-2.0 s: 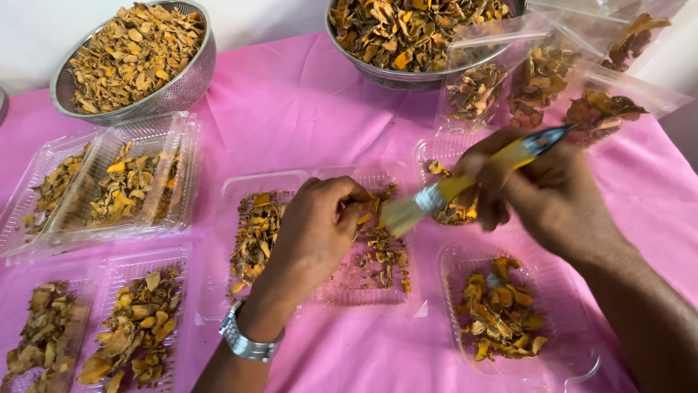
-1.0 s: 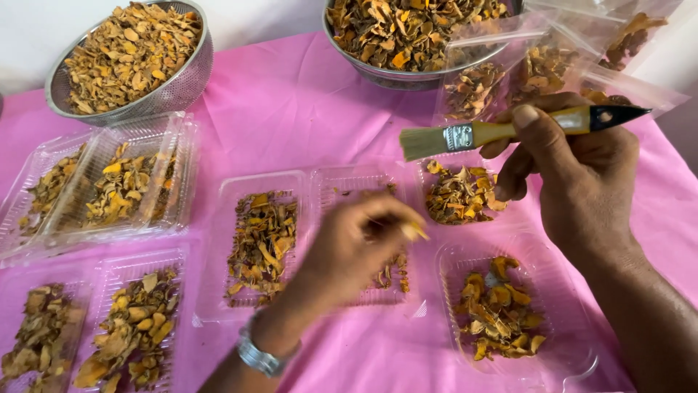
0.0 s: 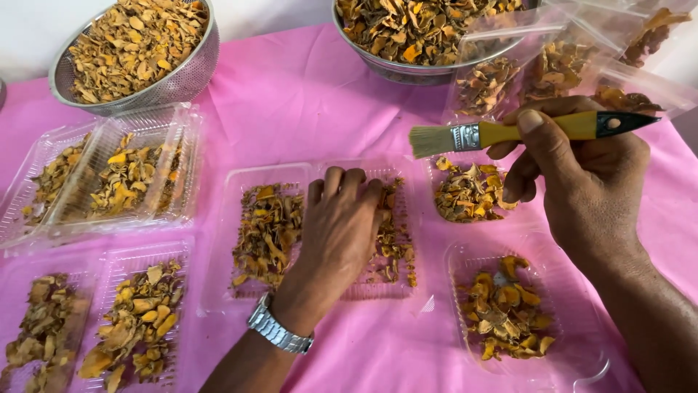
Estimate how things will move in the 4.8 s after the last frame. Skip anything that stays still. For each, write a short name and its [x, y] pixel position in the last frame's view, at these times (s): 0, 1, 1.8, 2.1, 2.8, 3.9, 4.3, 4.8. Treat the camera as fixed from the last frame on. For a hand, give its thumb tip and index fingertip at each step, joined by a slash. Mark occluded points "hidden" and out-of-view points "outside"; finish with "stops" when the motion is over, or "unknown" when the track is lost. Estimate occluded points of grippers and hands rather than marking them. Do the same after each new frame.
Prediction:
yellow-handled paintbrush: [532, 131] [527, 135] [482, 167] [486, 168] [528, 131] [523, 138] [505, 149] [483, 173]
small dried yellow slice: hidden hidden [375, 196] [380, 189] [484, 294] hidden hidden hidden
small dried yellow slice: hidden hidden hidden hidden hidden hidden [354, 206] [374, 195]
left hand: [386, 214]/[375, 196] [371, 249]/[383, 211] [379, 201]/[380, 196] [379, 198]/[383, 189] [482, 285]/[481, 281] [331, 234]/[353, 210] [362, 217]/[360, 212] [376, 204]/[376, 198]
right hand: [526, 113]/[514, 127] [521, 117]/[506, 131] [486, 158]/[468, 161] [493, 155]/[478, 164] [528, 113]/[514, 140] [520, 120]/[503, 130] [505, 137]/[488, 149] [487, 156]/[469, 169]

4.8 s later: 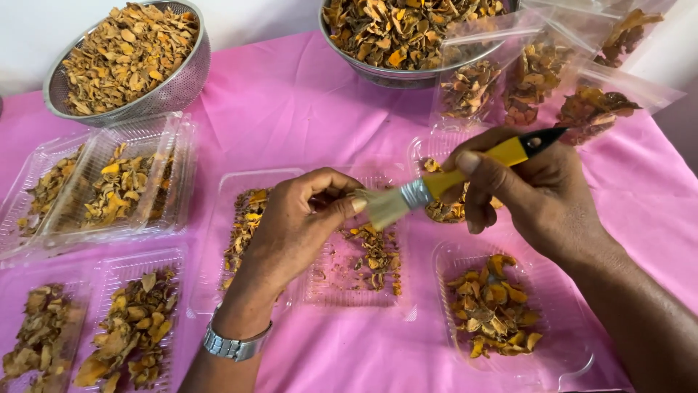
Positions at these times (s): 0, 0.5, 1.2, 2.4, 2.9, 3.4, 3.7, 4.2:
yellow-handled paintbrush: [464, 174] [475, 165] [511, 136] [508, 139] [506, 141] [462, 182] [468, 185] [500, 131]
small dried yellow slice: [361, 198] [366, 201] [481, 300] hidden hidden hidden hidden hidden
small dried yellow slice: hidden hidden hidden hidden hidden [370, 205] [369, 198] [466, 293]
left hand: [363, 207]/[363, 201] [370, 208]/[370, 201] [484, 306]/[491, 282] [365, 240]/[370, 229] [365, 252]/[373, 227] [365, 217]/[364, 216] [364, 211]/[363, 211] [466, 285]/[462, 278]
right hand: [466, 157]/[451, 170] [479, 147]/[464, 162] [510, 116]/[498, 136] [503, 120]/[489, 138] [499, 121]/[483, 138] [466, 166]/[456, 181] [475, 164]/[459, 179] [501, 114]/[483, 132]

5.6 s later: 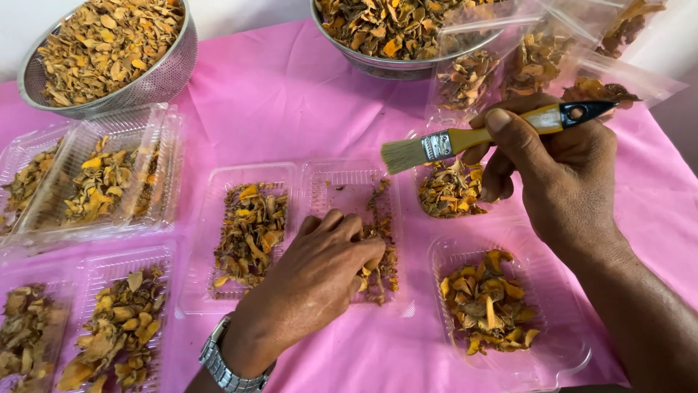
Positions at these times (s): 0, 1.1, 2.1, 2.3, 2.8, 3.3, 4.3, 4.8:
yellow-handled paintbrush: [496, 131] [476, 155] [504, 130] [503, 132] [449, 183] [516, 122] [453, 187] [511, 120]
small dried yellow slice: hidden hidden hidden hidden [363, 218] [458, 275] hidden hidden
small dried yellow slice: hidden hidden hidden hidden hidden hidden [366, 222] [465, 282]
left hand: [342, 273]/[367, 271] [368, 225]/[368, 223] [363, 283]/[388, 274] [376, 281]/[376, 288] [364, 220]/[369, 219] [453, 274]/[448, 271] [361, 219]/[375, 218] [452, 281]/[462, 273]
right hand: [494, 115]/[474, 127] [485, 139]/[471, 162] [500, 112]/[478, 128] [499, 112]/[477, 132] [458, 171]/[444, 186] [519, 101]/[504, 134] [460, 167]/[447, 187] [511, 101]/[499, 127]

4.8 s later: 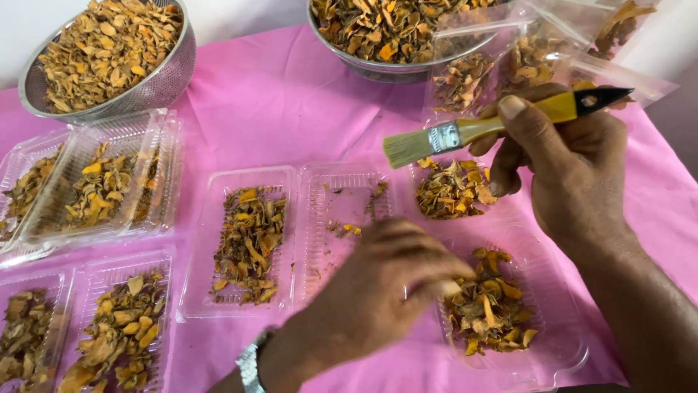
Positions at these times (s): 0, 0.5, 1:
left hand: [450, 281]/[460, 272] [370, 283]/[371, 273] [369, 279]/[369, 279]
right hand: [505, 103]/[494, 128] [499, 106]/[484, 130] [496, 109]/[480, 130]

